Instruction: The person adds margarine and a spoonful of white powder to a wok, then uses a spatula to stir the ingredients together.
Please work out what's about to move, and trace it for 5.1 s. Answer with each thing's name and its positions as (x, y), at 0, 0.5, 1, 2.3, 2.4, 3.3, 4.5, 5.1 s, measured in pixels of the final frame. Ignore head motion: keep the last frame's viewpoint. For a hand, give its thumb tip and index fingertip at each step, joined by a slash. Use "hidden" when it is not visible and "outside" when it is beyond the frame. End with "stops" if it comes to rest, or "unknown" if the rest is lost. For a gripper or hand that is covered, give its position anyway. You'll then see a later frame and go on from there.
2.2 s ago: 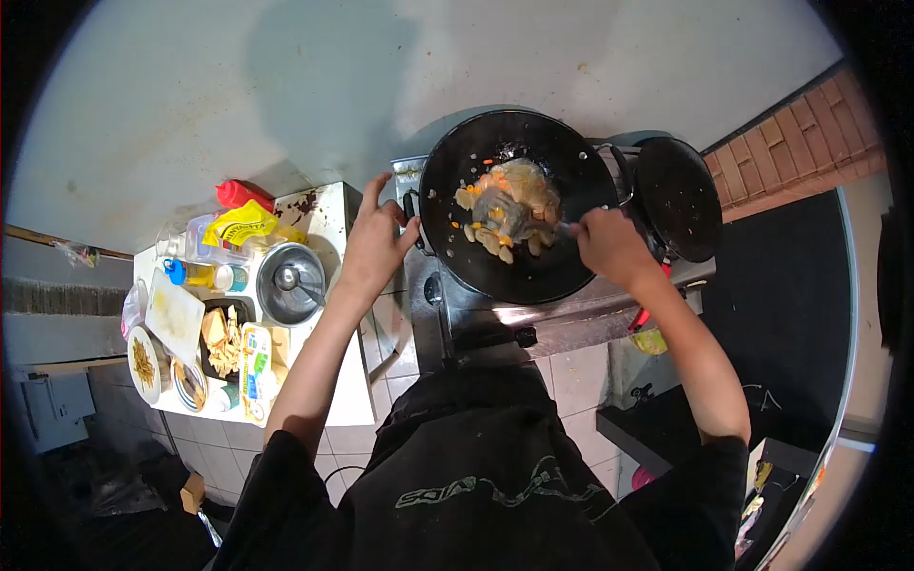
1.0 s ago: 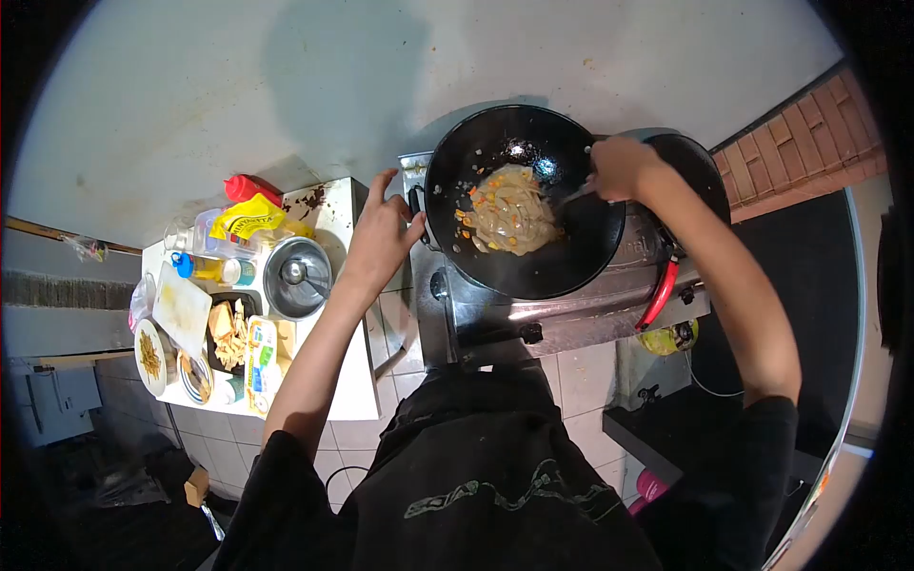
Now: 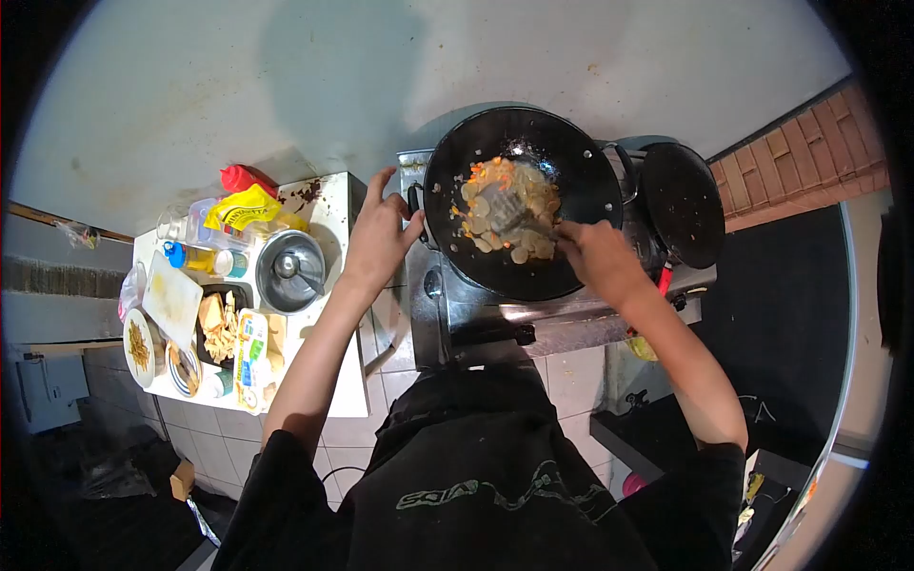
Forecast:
slotted metal spatula: (531, 223) (551, 231) (528, 169) (547, 217) (552, 206) (579, 144) (587, 166) (543, 232)
right hand: (568, 249)/(564, 236) (602, 246)/(591, 234) (587, 155)/(574, 147) (596, 210)/(605, 207) (595, 211)/(605, 208) (618, 160)/(616, 153) (625, 170)/(621, 161) (590, 236)/(600, 234)

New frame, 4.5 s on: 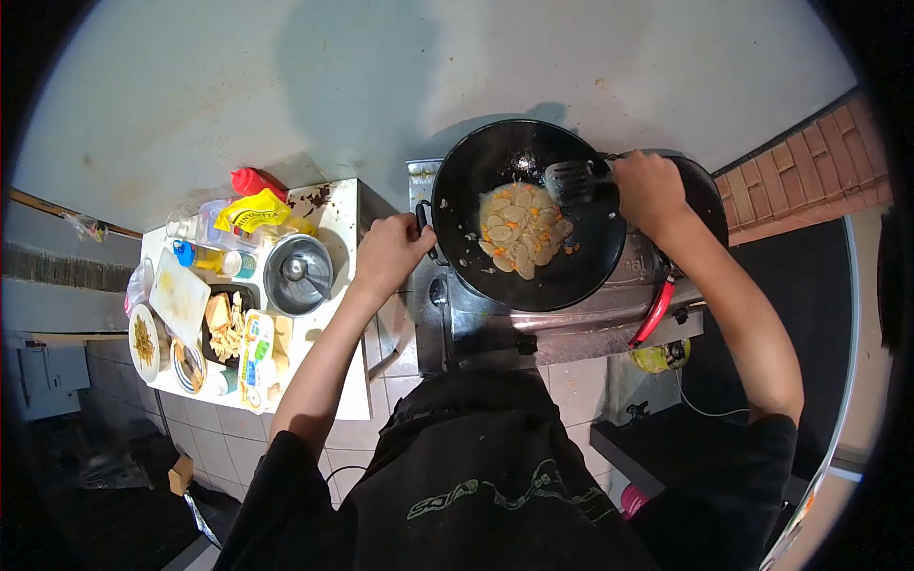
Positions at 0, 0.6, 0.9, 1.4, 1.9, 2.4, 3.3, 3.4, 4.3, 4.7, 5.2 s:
slotted metal spatula: (591, 181) (547, 245) (542, 235) (566, 218) (556, 196) (568, 241) (518, 167) (533, 185) (552, 227) (547, 243) (549, 246)
right hand: (628, 185)/(625, 176) (593, 250)/(603, 248) (587, 240)/(599, 245) (607, 235)/(615, 236) (605, 208)/(618, 206) (604, 222)/(619, 225) (576, 158)/(559, 144) (595, 173)/(586, 161) (605, 264)/(618, 263) (581, 262)/(588, 249) (577, 258)/(578, 251)

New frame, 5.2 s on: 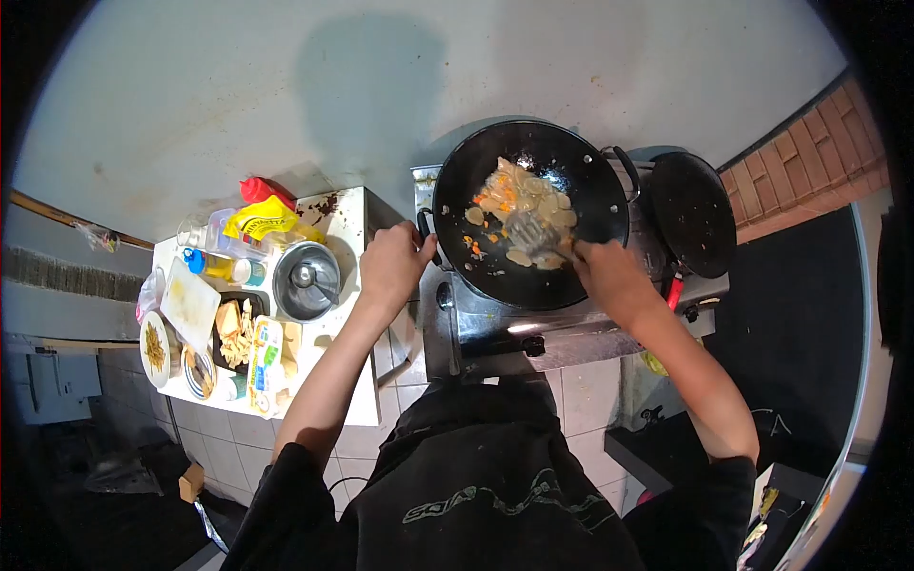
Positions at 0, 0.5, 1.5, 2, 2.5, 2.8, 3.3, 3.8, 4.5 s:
slotted metal spatula: (550, 243) (531, 245) (568, 145) (582, 154) (563, 218) (570, 229) (552, 228) (547, 206) (572, 159)
left hand: (432, 236)/(413, 246) (432, 237)/(408, 239) (361, 230)/(360, 256) (415, 215)/(405, 246) (383, 218)/(375, 218) (272, 235)/(248, 201) (421, 265)/(387, 213) (422, 250)/(409, 209) (427, 247)/(417, 219)
right hand: (578, 254)/(579, 247) (570, 255)/(571, 253) (611, 151)/(603, 138) (609, 137)/(604, 136) (617, 245)/(611, 223) (624, 254)/(629, 239) (587, 239)/(603, 244) (588, 206)/(595, 201) (610, 157)/(615, 149)

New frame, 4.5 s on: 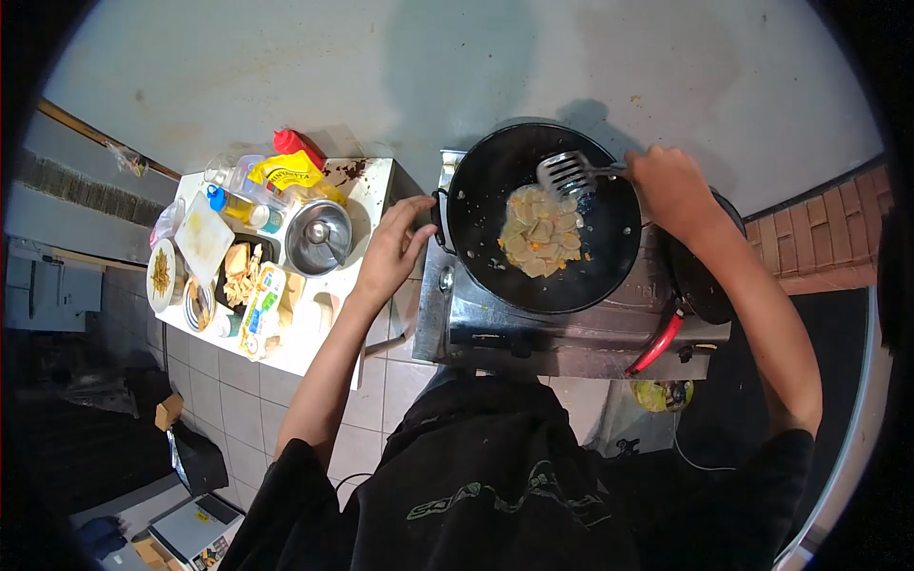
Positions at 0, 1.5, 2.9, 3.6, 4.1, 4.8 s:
slotted metal spatula: (593, 171) (558, 233) (541, 140) (565, 214) (548, 234) (615, 211)
left hand: (434, 227)/(431, 199) (407, 200)/(423, 195) (395, 197)/(400, 181) (339, 208)/(340, 192) (435, 215)/(428, 198) (433, 217)/(429, 196)
right hand: (630, 177)/(637, 171) (592, 258)/(605, 253) (604, 167)/(599, 147) (610, 226)/(620, 223) (588, 256)/(587, 244) (642, 192)/(643, 194)

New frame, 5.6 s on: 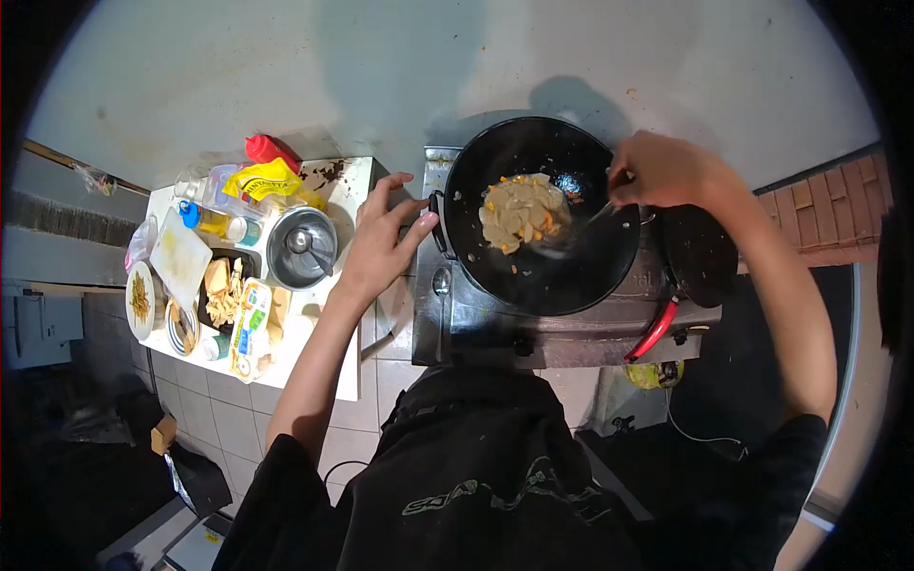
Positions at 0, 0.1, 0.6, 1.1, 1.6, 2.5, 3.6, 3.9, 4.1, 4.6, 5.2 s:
slotted metal spatula: (583, 226) (605, 195) (561, 206) (559, 251) (545, 244) (580, 219) (595, 166) (571, 218) (581, 234) (567, 247) (568, 248)
black stove knob: (523, 347) (523, 347) (523, 347) (523, 347) (523, 347) (523, 347) (523, 347) (523, 347) (523, 347) (523, 347) (511, 327)
left hand: (435, 218)/(424, 203) (435, 217)/(425, 202) (430, 220)/(421, 201) (439, 223)/(427, 205) (366, 234)/(373, 229) (375, 283)/(384, 280) (398, 246)/(404, 232) (420, 244)/(428, 212) (420, 253)/(428, 219) (507, 350)/(478, 357) (517, 331)/(499, 331)
right hand: (621, 196)/(616, 190) (636, 173)/(635, 171) (614, 236)/(620, 222) (600, 268)/(599, 264) (591, 262)/(587, 253) (629, 230)/(626, 222) (636, 155)/(641, 147) (604, 212)/(615, 207) (623, 272)/(635, 272) (622, 305)/(645, 293) (632, 472)/(625, 473)

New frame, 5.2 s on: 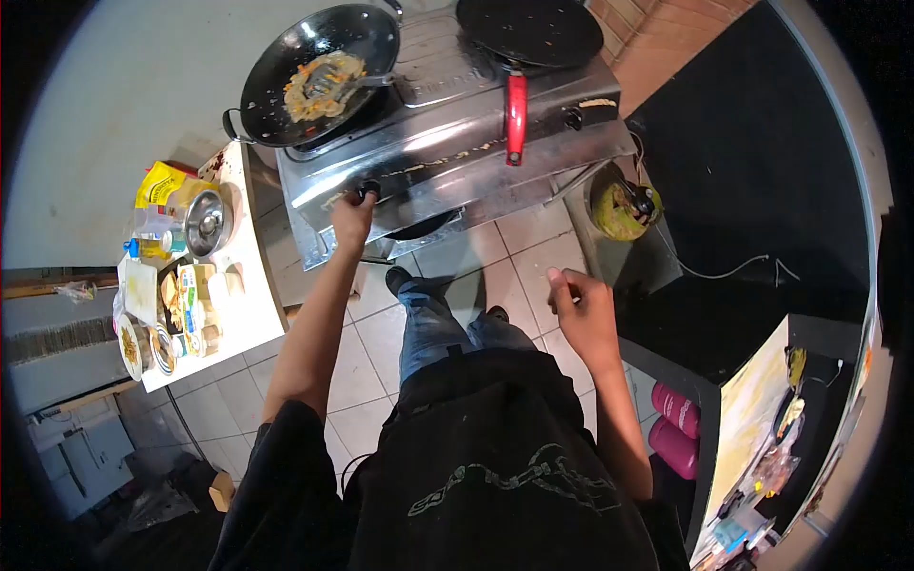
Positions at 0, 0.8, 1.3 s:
left hand: (372, 189)/(362, 201) (221, 139)/(227, 149) (232, 126)/(232, 139)
right hand: (559, 274)/(557, 282) (395, 33)/(397, 25) (398, 66)/(417, 42)

